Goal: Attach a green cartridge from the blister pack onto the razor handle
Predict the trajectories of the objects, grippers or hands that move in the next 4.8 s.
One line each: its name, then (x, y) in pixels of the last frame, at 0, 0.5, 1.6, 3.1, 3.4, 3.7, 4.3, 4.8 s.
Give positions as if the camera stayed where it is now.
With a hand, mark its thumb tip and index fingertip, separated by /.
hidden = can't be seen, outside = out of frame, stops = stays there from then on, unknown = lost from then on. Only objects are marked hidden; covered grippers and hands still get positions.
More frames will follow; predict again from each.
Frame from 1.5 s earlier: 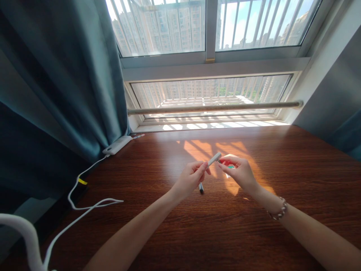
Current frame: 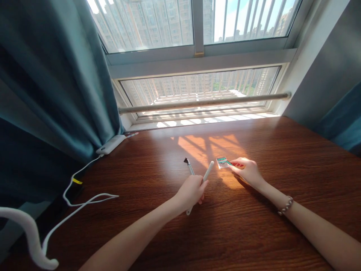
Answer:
white razor handle: (201, 185) (210, 183) (206, 175) stops
green and black razor cartridge: (228, 163) (229, 166) (229, 169) (225, 175) stops
green and black razor cartridge: (221, 159) (221, 159) (221, 159) (221, 166) stops
clear cartridge blister pack: (222, 163) (222, 163) (222, 163) (222, 171) stops
left hand: (209, 182)/(205, 193) (213, 177)/(209, 180) (206, 169)/(203, 173) (224, 182)/(218, 164) stops
right hand: (230, 166)/(230, 165) (231, 168)/(229, 166) (230, 169)/(228, 169) (226, 178)/(223, 173) (226, 179)/(222, 174) (226, 179)/(222, 173) (228, 177)/(226, 173) (228, 176)/(226, 174)

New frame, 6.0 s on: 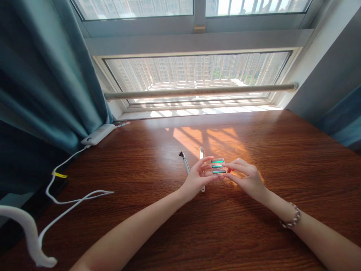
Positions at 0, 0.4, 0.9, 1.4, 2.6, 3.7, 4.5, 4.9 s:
green and black razor cartridge: (219, 172) (220, 175) (223, 181) (224, 184) (224, 179) (240, 162) stops
green and black razor cartridge: (218, 161) (220, 164) (222, 169) (223, 171) (226, 168) (239, 151) (200, 166) (195, 160)
clear cartridge blister pack: (218, 166) (220, 170) (223, 175) (224, 178) (224, 176) (239, 158) stops
left hand: (218, 178)/(214, 158) (220, 182)/(217, 162) (223, 188)/(221, 165) (224, 191)/(223, 167) (223, 187)/(215, 164) (194, 171)/(197, 168) (203, 175)/(199, 160) (198, 168)/(195, 154)
right hand: (226, 174)/(222, 166) (227, 173)/(223, 170) (226, 172)/(225, 170) (227, 171)/(226, 172) (228, 169)/(225, 169) (240, 153)/(239, 152) (202, 164)/(197, 166) (202, 162)/(203, 171)

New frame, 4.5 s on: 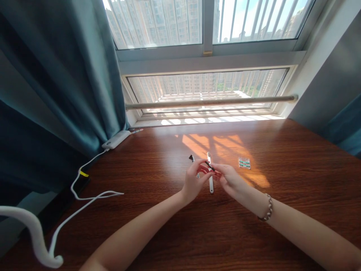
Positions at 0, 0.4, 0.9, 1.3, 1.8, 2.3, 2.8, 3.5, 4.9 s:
white razor handle: (210, 173) (210, 172) (219, 161) (233, 165) (229, 174) (229, 175) (233, 170) (229, 173) (230, 174)
green and black razor cartridge: (210, 166) (205, 161) (205, 161) (209, 162) (211, 164) stops
left hand: (213, 174)/(208, 161) (208, 168)/(205, 156) (206, 166)/(209, 155) (207, 167)/(215, 161) (209, 169)/(217, 161) (210, 170)/(215, 160) (210, 171)/(214, 159) (208, 169)/(215, 162) (208, 169)/(213, 163)
right hand: (211, 165)/(207, 167) (211, 164)/(212, 172) (221, 167)/(218, 167) (238, 173)/(231, 164) (235, 177)/(229, 169) (233, 177)/(228, 168) (235, 174)/(231, 165) (234, 176)/(229, 167) (234, 179)/(228, 173)

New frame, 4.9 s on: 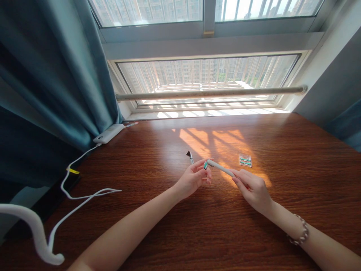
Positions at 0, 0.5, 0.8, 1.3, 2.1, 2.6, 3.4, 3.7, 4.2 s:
left hand: (205, 170)/(212, 162) (206, 170)/(212, 158) (206, 170)/(212, 158) (208, 171)/(212, 158) (209, 171)/(213, 160) (209, 173)/(211, 161) (212, 178)/(212, 162) (211, 179)/(213, 162) (208, 174)/(212, 163)
right hand: (234, 180)/(227, 173) (233, 182)/(227, 175) (234, 180)/(228, 174) (234, 178)/(229, 170) (235, 179)/(228, 168) stops

